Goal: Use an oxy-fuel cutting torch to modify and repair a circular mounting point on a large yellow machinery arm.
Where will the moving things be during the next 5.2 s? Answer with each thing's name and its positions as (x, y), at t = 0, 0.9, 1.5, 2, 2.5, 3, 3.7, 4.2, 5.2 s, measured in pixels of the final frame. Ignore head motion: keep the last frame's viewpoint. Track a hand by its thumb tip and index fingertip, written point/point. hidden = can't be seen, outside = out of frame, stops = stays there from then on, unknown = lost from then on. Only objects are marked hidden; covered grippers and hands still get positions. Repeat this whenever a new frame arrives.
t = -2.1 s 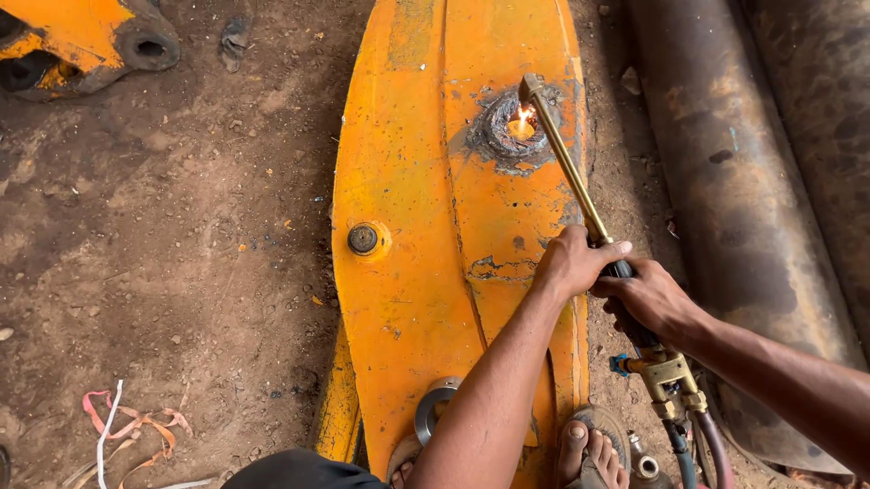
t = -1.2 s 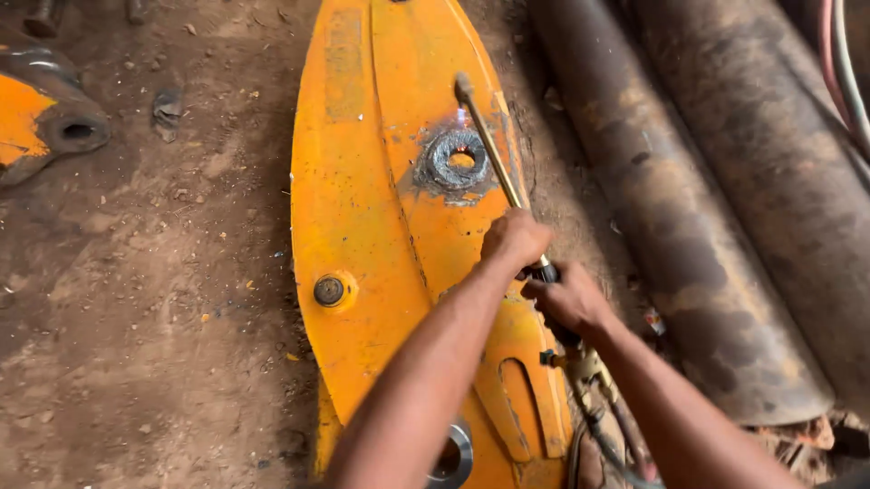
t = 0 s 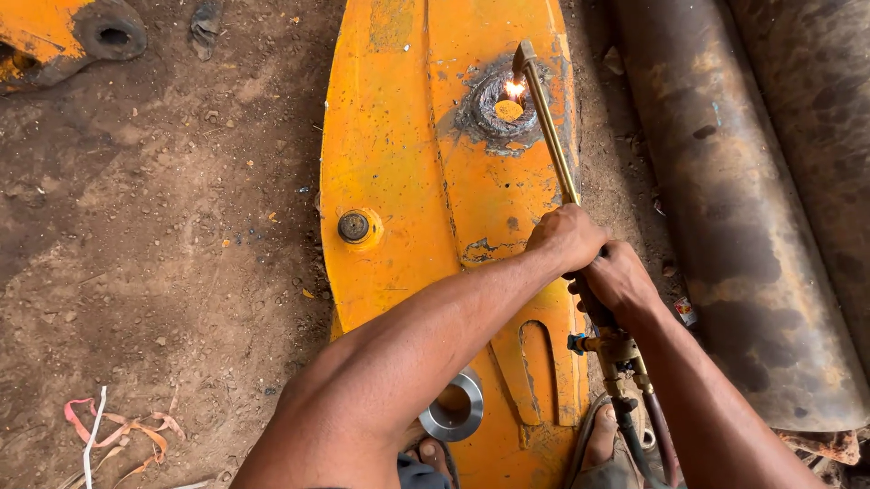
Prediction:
left hand: (604, 232)/(576, 233) (603, 229)/(581, 228) (603, 229)/(583, 228) (595, 238)/(594, 228) stops

